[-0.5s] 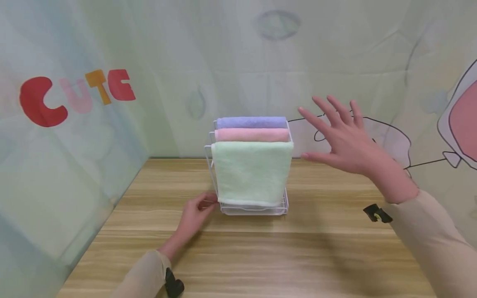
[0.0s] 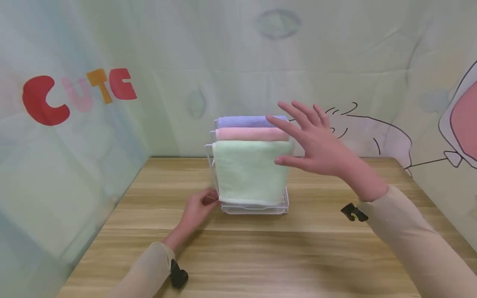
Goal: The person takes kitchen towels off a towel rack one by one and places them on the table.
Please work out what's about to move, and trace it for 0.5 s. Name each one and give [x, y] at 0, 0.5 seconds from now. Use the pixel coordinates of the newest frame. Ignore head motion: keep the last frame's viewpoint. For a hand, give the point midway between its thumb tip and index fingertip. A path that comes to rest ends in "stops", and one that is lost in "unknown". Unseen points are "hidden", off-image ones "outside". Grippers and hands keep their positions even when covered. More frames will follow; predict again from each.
right hand: [264, 141] [249, 146]

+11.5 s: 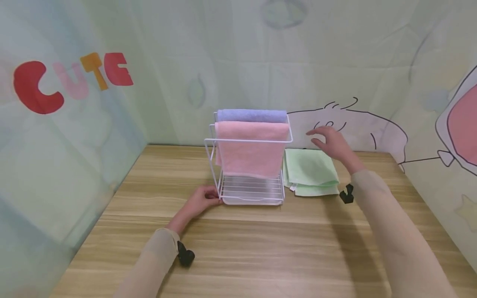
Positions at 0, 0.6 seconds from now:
right hand: [300, 137] [277, 111]

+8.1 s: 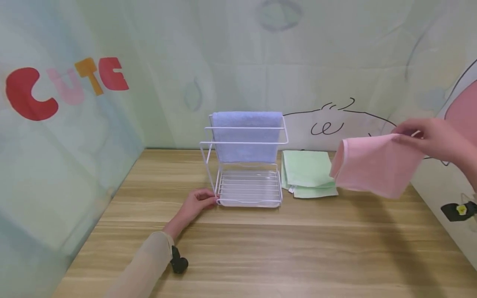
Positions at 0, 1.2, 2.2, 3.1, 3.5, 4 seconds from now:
pink towel: [377, 164] [366, 173] [360, 174] stops
right hand: [379, 138] [360, 146] [355, 153] [356, 143] [352, 132] [339, 118]

